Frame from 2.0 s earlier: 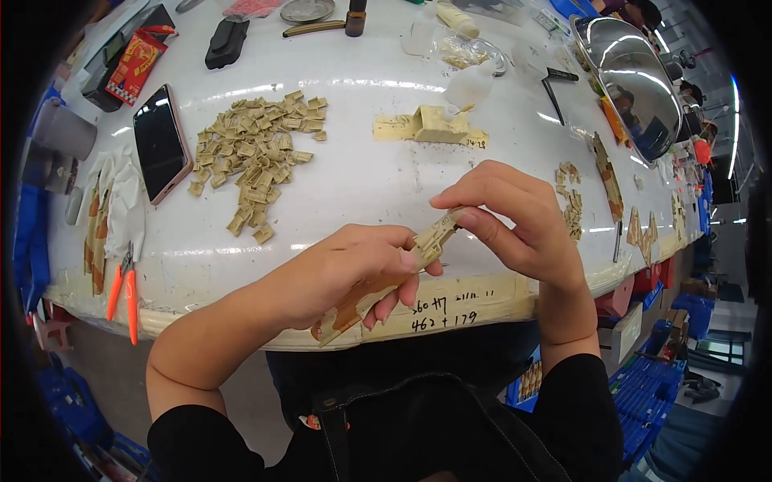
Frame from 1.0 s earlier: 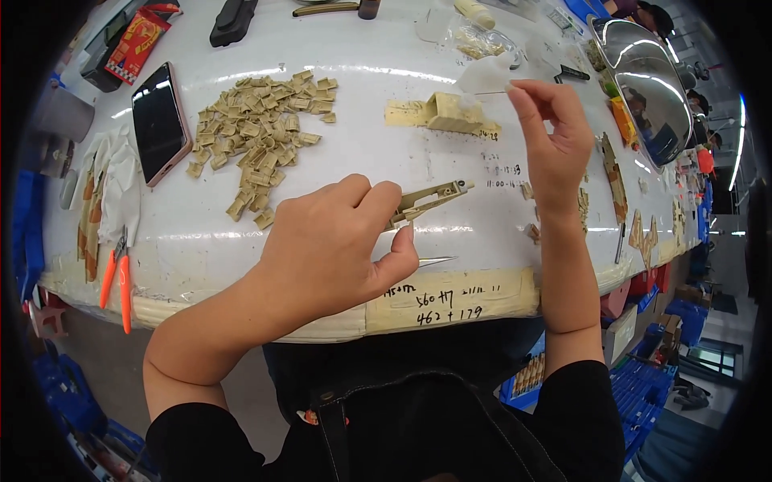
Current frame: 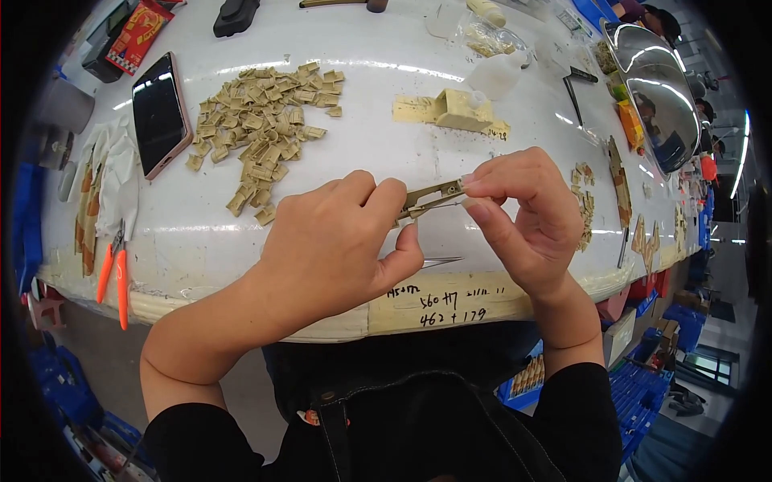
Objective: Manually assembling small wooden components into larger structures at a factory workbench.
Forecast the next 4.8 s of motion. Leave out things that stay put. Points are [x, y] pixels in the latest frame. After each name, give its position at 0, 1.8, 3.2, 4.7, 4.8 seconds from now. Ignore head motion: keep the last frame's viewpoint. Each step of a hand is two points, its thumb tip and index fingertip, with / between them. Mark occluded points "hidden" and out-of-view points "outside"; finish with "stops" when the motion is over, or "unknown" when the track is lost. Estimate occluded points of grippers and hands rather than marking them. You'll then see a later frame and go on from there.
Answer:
tan and brown camouflage model fuselage: [398, 208] hidden [403, 252] [396, 270] [394, 269]
thin needle glue applicator: [449, 202] [479, 227] [483, 88] stops
right hand: [473, 207]/[472, 194] [490, 228]/[502, 211] [466, 190]/[449, 184] [468, 213]/[462, 211] [466, 213]/[460, 210]

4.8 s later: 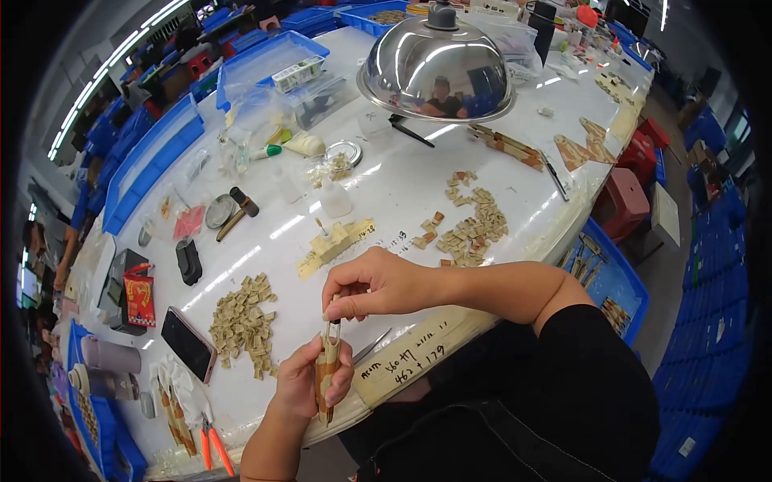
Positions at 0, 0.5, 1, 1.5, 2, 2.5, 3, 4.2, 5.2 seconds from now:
tan and brown camouflage model fuselage: [328, 364] [336, 380] [351, 379] [350, 371] [346, 344] [326, 339] [336, 354] [335, 366] [327, 348]
small tan model part: hidden hidden hidden hidden hidden [461, 172] [325, 302] [333, 315] [325, 321]
left hand: [313, 335]/[346, 360] [317, 347]/[352, 373] [342, 349]/[374, 374] [343, 349]/[380, 357] [351, 354]/[360, 352] [334, 334]/[345, 341] [347, 347]/[360, 355] [343, 345]/[363, 353] [316, 331]/[353, 365]
right hand: [335, 316]/[335, 316] [346, 340]/[347, 337] [363, 329]/[359, 331] [361, 309]/[356, 314] [486, 169]/[485, 173] [463, 170]/[467, 164] [327, 300]/[312, 292] [344, 313]/[330, 314] [328, 215]/[325, 208]

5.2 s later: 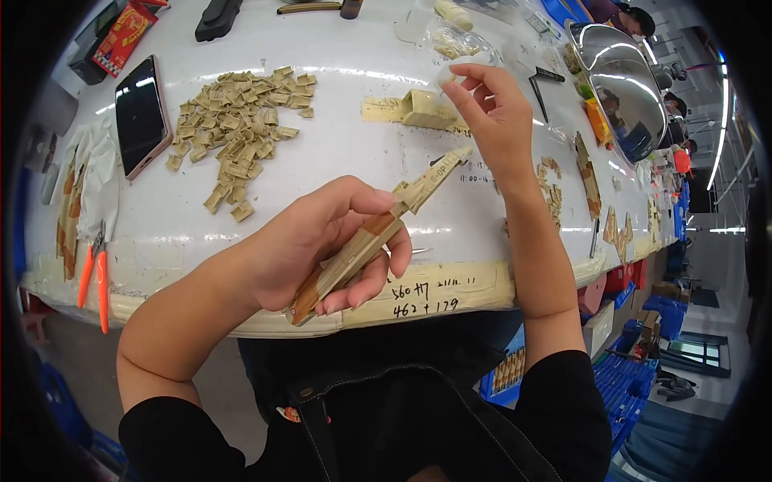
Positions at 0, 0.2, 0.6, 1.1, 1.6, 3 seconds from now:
tan and brown camouflage model fuselage: [379, 233] [375, 234] [374, 231] [367, 232] [368, 226] [351, 198]
thin needle glue applicator: [450, 84] [455, 89] [468, 197] [452, 190] [500, 148] [422, 179]
small tan model part: [407, 196] [404, 197] [401, 195] [399, 195] [395, 196] [382, 199]
left hand: [383, 200]/[397, 278] [378, 197]/[389, 281] [375, 189]/[374, 273] [380, 188]/[368, 272] [373, 191]/[366, 268] [372, 209]/[323, 208]
right hand: [459, 85]/[458, 76] [472, 82]/[476, 73] [509, 182]/[517, 170] [477, 191]/[489, 175] [535, 140]/[536, 134] [453, 181]/[462, 167]

